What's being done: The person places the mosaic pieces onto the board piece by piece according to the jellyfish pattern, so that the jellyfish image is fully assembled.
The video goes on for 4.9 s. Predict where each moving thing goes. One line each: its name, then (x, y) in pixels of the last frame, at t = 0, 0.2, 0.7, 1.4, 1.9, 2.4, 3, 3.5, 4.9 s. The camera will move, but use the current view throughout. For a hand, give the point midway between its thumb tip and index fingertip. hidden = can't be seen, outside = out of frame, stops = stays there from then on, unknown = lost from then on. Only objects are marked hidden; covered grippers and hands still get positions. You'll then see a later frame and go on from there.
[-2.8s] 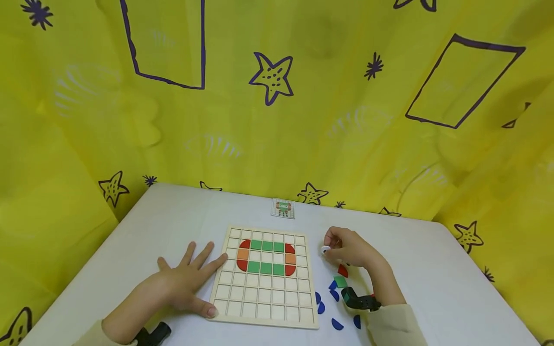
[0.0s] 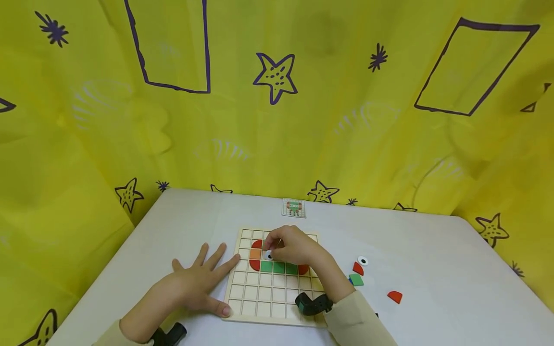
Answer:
round white eye piece: (364, 260) (364, 260) (364, 260) (364, 260) (364, 260) (364, 260) (366, 262) (365, 259) (328, 241)
right hand: (272, 253) (270, 255) (270, 255) (279, 244) (307, 229) (346, 241) (361, 256) (363, 257) (332, 240)

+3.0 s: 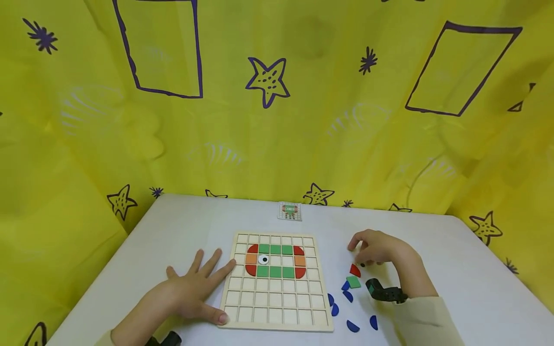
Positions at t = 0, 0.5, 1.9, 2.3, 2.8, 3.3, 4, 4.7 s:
round white eye piece: (363, 263) (361, 260) (324, 244) (312, 246) (297, 256) (294, 259) (292, 261) (287, 261)
right hand: (357, 258) (359, 259) (328, 242) (316, 246) (302, 256) (299, 259) (297, 263) (300, 269)

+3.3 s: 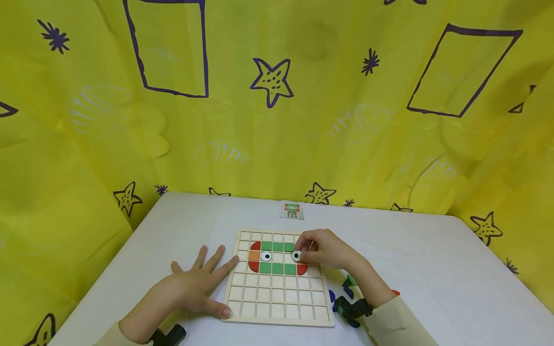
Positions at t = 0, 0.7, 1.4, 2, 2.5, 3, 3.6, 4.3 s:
green square tile: (352, 280) (352, 280) (352, 280) (352, 280) (352, 280) (353, 278) (348, 276) (330, 269)
right hand: (301, 256) (299, 260) (302, 266) (317, 246) (344, 256) (357, 279) (354, 278) (335, 267)

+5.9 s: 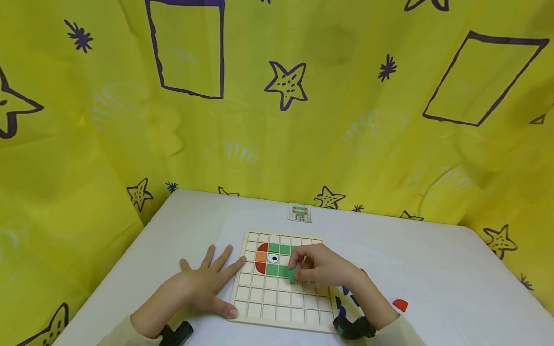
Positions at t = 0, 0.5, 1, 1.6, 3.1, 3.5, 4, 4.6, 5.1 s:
green square tile: (292, 275) (286, 283) stops
red quarter-circle tile: (364, 272) (364, 272) (364, 272) (364, 272) hidden (335, 257) (324, 260) (308, 272) (300, 280)
right hand: (296, 274) (292, 284) (290, 289) (337, 267) (347, 266) (336, 259) (327, 259) (311, 272) (304, 280)

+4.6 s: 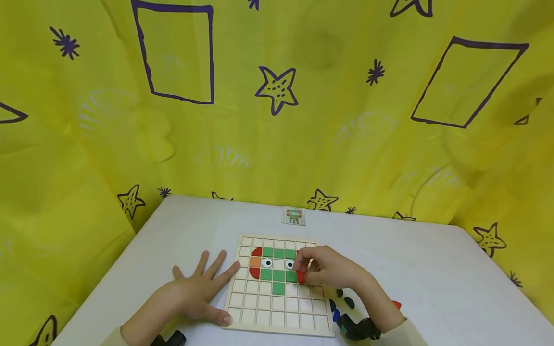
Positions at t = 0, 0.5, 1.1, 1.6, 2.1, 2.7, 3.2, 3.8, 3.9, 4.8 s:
red quarter-circle tile: (301, 276) (294, 284) (293, 286) stops
red quarter-circle tile: (397, 305) (397, 305) (397, 305) (397, 305) (397, 305) (397, 305) (397, 305) (397, 305) (397, 305) (367, 287)
right hand: (305, 276) (298, 284) (299, 287) (293, 290) (294, 289) (294, 294) (303, 284) (346, 268) (358, 273) (370, 291)

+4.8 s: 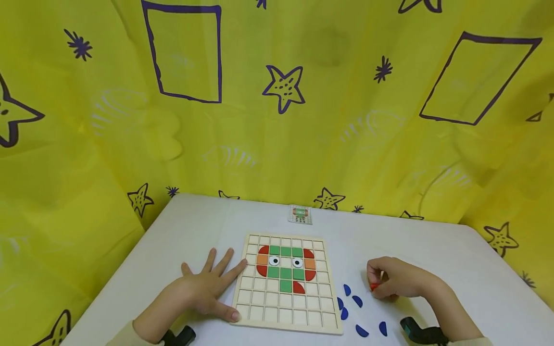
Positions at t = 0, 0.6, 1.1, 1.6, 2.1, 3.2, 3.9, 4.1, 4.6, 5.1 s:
red quarter-circle tile: (375, 285) (320, 232) (293, 239) (278, 256) (270, 279) (272, 287) stops
right hand: (378, 290) (322, 236) (296, 239) (282, 253) (275, 274) (278, 287) (324, 267) (344, 271) (346, 289) (344, 288)

